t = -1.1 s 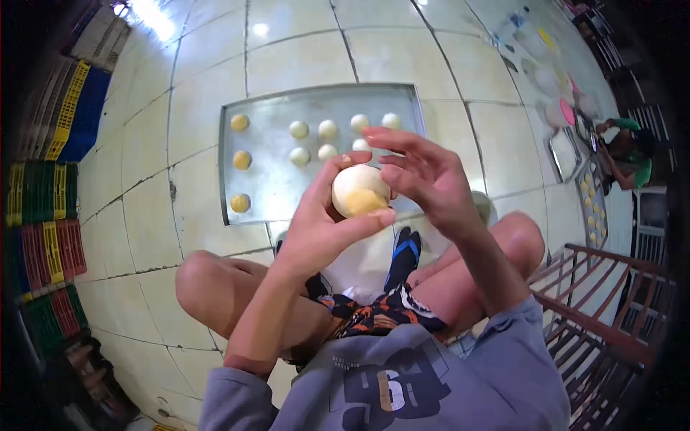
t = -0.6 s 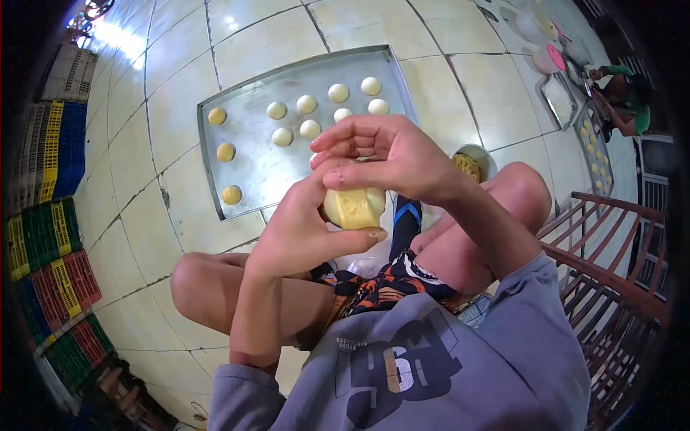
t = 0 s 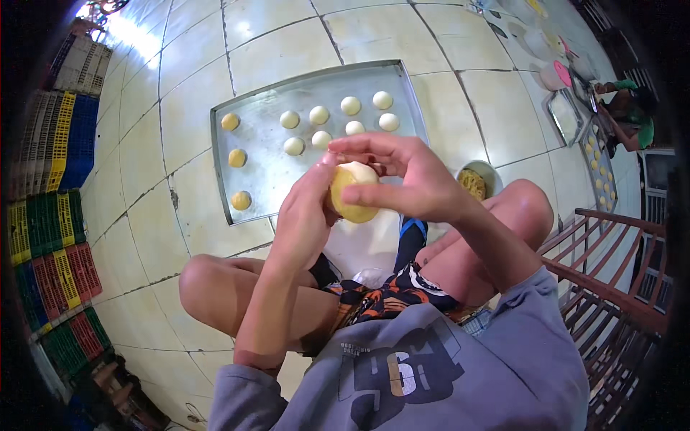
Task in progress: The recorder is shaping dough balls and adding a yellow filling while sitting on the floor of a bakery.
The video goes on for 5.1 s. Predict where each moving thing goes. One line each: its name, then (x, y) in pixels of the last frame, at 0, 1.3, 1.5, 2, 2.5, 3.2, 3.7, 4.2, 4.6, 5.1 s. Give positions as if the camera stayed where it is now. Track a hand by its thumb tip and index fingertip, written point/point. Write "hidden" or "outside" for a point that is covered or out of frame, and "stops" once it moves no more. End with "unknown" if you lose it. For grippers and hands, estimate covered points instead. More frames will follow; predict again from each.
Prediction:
dough ball with yellow topping: (355, 192) (333, 174) (329, 170) (330, 173) (333, 174) (338, 174) (331, 173) (330, 174) (324, 169) (319, 167)
left hand: (334, 162)/(354, 157) (299, 155)/(331, 148) (293, 152)/(324, 139) (308, 154)/(329, 146) (305, 156)/(325, 144) (312, 156)/(335, 149) (302, 158)/(326, 147) (299, 157)/(326, 146) (294, 160)/(325, 145) (286, 160)/(315, 140)
right hand: (353, 169)/(338, 147) (343, 155)/(327, 137) (348, 143)/(336, 129) (344, 145)/(336, 132) (337, 152)/(334, 137) (337, 156)/(338, 135) (336, 152)/(340, 139) (340, 146)/(342, 135) (334, 154)/(337, 132) (348, 143)/(341, 127)

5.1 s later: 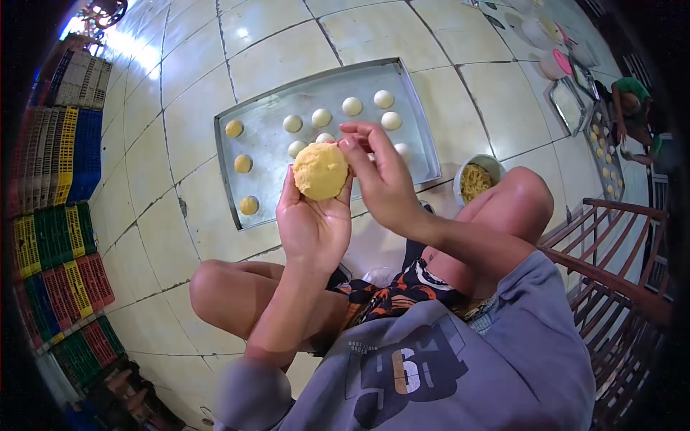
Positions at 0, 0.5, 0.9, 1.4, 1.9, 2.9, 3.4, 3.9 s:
dough ball with yellow topping: (320, 171) (340, 174) (341, 179) (338, 182) (334, 182) (341, 168) (353, 176) (351, 188)
left hand: (288, 167)/(315, 145) (306, 163)/(335, 152) (308, 161)/(334, 151) (304, 161)/(329, 152) (306, 159)/(329, 150) (291, 151)/(330, 141) (323, 158)/(348, 153) (324, 160)/(351, 159)
right hand: (348, 147)/(340, 131) (349, 227)/(320, 182) (353, 210)/(326, 168) (362, 170)/(340, 131) (367, 195)/(338, 161) (363, 156)/(357, 135) (356, 143)/(350, 133) (352, 151)/(342, 137)

